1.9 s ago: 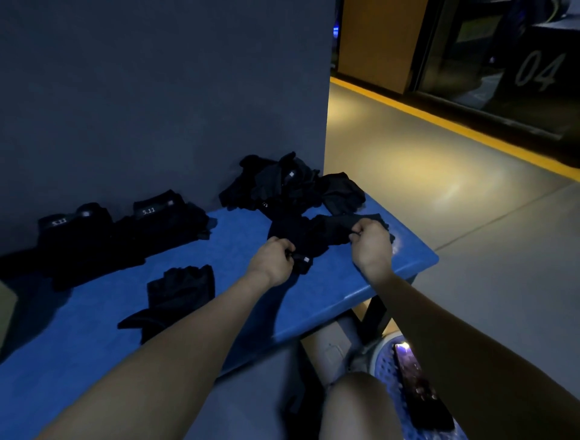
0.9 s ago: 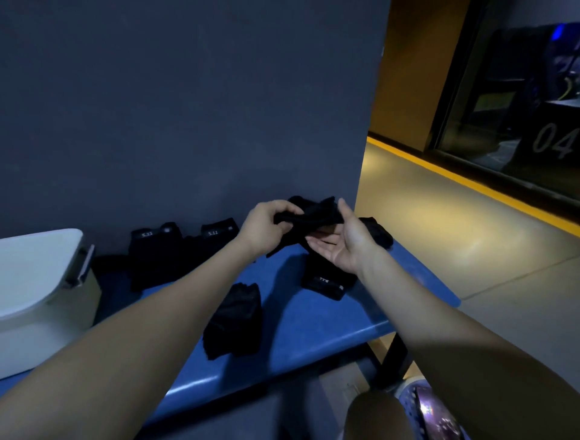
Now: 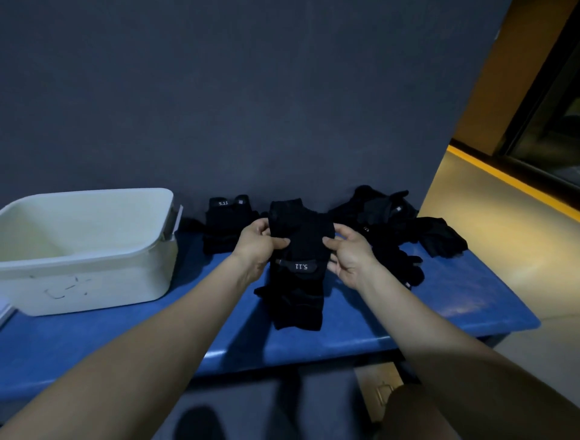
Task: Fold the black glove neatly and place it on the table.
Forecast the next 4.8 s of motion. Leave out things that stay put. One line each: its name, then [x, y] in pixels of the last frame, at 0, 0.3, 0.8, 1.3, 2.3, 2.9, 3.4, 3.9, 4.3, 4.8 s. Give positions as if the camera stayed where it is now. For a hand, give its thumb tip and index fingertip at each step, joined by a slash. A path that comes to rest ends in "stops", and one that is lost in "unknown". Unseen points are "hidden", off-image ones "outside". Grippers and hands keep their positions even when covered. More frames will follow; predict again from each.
black fingerless glove: [299, 238] [300, 249] [290, 280] [293, 287] [291, 284] [292, 281] [290, 287] [293, 290] [250, 272] [226, 269]
black fingerless glove: [297, 304] [297, 304] [297, 304] [297, 304] [288, 302] [292, 278] [290, 285] [293, 287] [251, 270] [227, 268]
left hand: [287, 242]/[285, 225] [286, 261]/[282, 242] [276, 298]/[270, 273] [282, 302]/[265, 274] [282, 332]/[284, 295] [268, 278]/[269, 281] [268, 285]/[258, 280] [272, 303]/[285, 276] [224, 282]/[242, 261] [213, 272]/[217, 259]
right hand: [320, 238]/[318, 224] [313, 262]/[314, 233] [308, 291]/[313, 261] [313, 303]/[309, 284] [303, 309]/[297, 300] [316, 285]/[320, 284] [313, 283]/[320, 282] [312, 304]/[300, 277] [270, 279]/[257, 264] [239, 274]/[231, 264]

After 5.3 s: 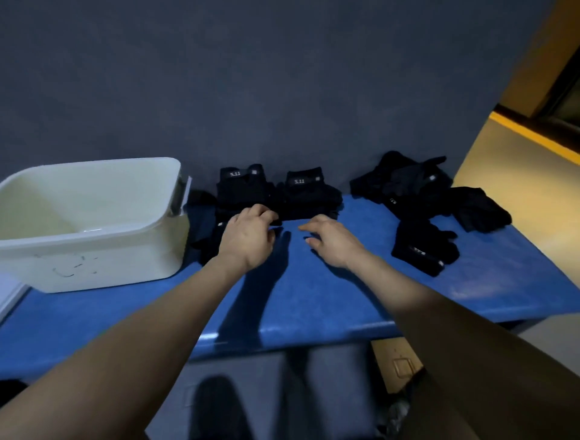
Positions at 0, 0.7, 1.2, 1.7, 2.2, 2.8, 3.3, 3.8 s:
black fingerless glove: [217, 243] [236, 238] stops
black fingerless glove: [424, 247] [422, 241] [393, 244] [382, 238] [357, 245] [347, 267] [352, 271] [352, 267]
left hand: [272, 226]/[276, 209] [389, 252]/[391, 237] [384, 239]/[387, 234] [388, 238]/[393, 223] [334, 232]/[336, 229] [337, 260]/[335, 242] [361, 243]/[353, 238] [400, 190]/[397, 178]
right hand: [307, 238]/[299, 225] [427, 263]/[425, 250] [407, 259]/[401, 245] [384, 217]/[381, 218] [370, 231]/[363, 215] [360, 261]/[367, 245] [380, 248]/[381, 235] [416, 185]/[428, 181]

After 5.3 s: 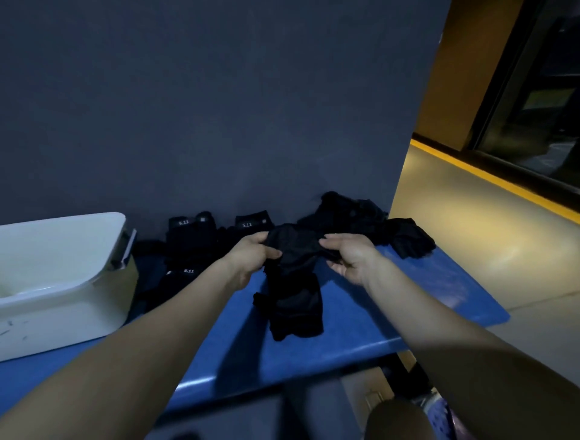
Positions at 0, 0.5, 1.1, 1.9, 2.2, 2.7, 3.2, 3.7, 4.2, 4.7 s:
black fingerless glove: [295, 247] [333, 260] [397, 269] stops
black fingerless glove: hidden hidden [372, 215] [370, 209] [373, 201] [349, 227] [305, 247] [297, 258] [303, 266] [298, 267]
left hand: [278, 256]/[287, 241] [318, 248]/[318, 245] [362, 249]/[364, 245] [335, 214]/[333, 203] [337, 203]/[332, 196] [319, 218]/[314, 219] [298, 247]/[300, 235] [292, 255]/[296, 243] [302, 243]/[300, 249] [278, 251]/[287, 260]
right hand: [318, 242]/[317, 238] [357, 242]/[357, 232] [412, 249]/[403, 246] [380, 196]/[376, 200] [377, 185]/[372, 187] [357, 207]/[347, 208] [331, 220]/[321, 214] [303, 257]/[303, 255] [306, 256]/[291, 242] [306, 259]/[306, 257]

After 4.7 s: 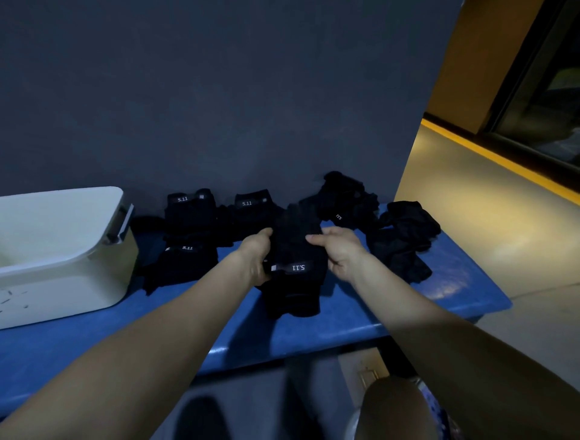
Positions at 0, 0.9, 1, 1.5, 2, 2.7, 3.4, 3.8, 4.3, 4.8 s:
black fingerless glove: [294, 299] [294, 299] [294, 299] [294, 299] [294, 299] [289, 307] [287, 306] [290, 296] [291, 280] [296, 281]
black fingerless glove: [297, 247] [289, 271] [290, 274] [290, 277] [291, 280] [289, 281] [289, 278] [290, 278] [290, 283] [295, 284]
left hand: [277, 230]/[287, 240] [270, 277]/[259, 270] [271, 284]/[261, 279] [268, 284]/[266, 279] [289, 297]/[285, 270] [275, 324]/[284, 285] [272, 297]/[283, 288] [276, 299]/[277, 290] [276, 265]/[269, 269] [279, 279]/[260, 276]
right hand: [305, 239]/[306, 237] [308, 277]/[313, 264] [305, 283]/[312, 276] [308, 284]/[310, 281] [296, 291]/[302, 255] [307, 320]/[292, 288] [301, 309]/[295, 292] [298, 301]/[296, 299] [304, 279]/[307, 283] [309, 274]/[326, 275]

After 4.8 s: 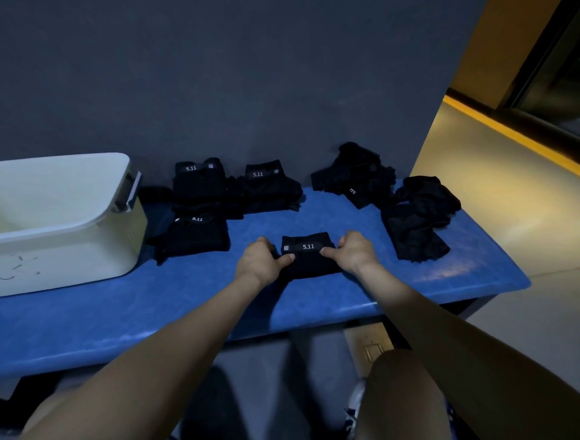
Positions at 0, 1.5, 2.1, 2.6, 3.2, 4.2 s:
black fingerless glove: [308, 255] [204, 220] [211, 233] [213, 227] [186, 228] [186, 228]
black fingerless glove: [414, 234] [414, 234] [414, 234] [414, 234] [414, 234] [358, 231]
black fingerless glove: [308, 258] [198, 221] [204, 233] [205, 227] hidden hidden
left hand: [291, 253]/[271, 249] [157, 211]/[160, 204] [179, 231]/[186, 209] [184, 208]/[192, 192] [316, 202]/[314, 187] [349, 199]/[352, 218]
right hand: [322, 248]/[340, 250] [204, 213]/[214, 217] [210, 224]/[201, 213] [210, 215]/[202, 202] [348, 204]/[347, 191] [367, 229]/[362, 221]

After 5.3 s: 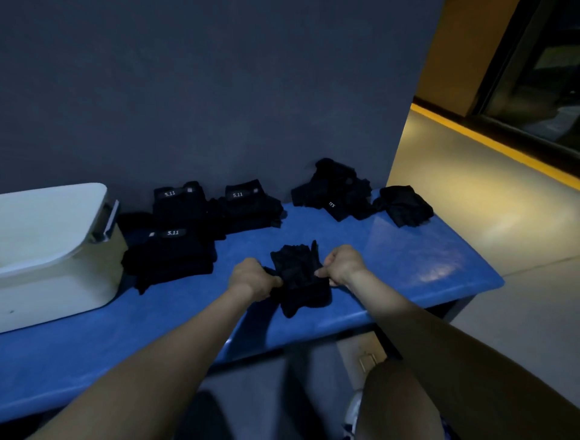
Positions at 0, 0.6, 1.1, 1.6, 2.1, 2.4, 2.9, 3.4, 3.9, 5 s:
black fingerless glove: [300, 278] [310, 292] stops
black fingerless glove: [405, 205] [399, 203] [397, 213] [384, 203] [318, 222] [296, 231] [293, 242] [290, 234] [305, 232] [309, 268]
left hand: [281, 281]/[267, 283] [371, 223]/[364, 208] [382, 218]/[377, 206] [388, 226]/[385, 181] [307, 201]/[314, 204] [275, 204]/[285, 211] [271, 228]/[271, 240] [248, 214]/[258, 226] [291, 238]/[292, 249] [289, 271]/[281, 261]
right hand: [318, 271]/[328, 267] [405, 213]/[409, 207] [424, 215]/[420, 211] [405, 194]/[407, 190] [332, 221]/[337, 206] [305, 230]/[302, 223] [307, 230]/[307, 232] [304, 248]/[297, 232] [317, 230]/[315, 216] [321, 259]/[335, 258]

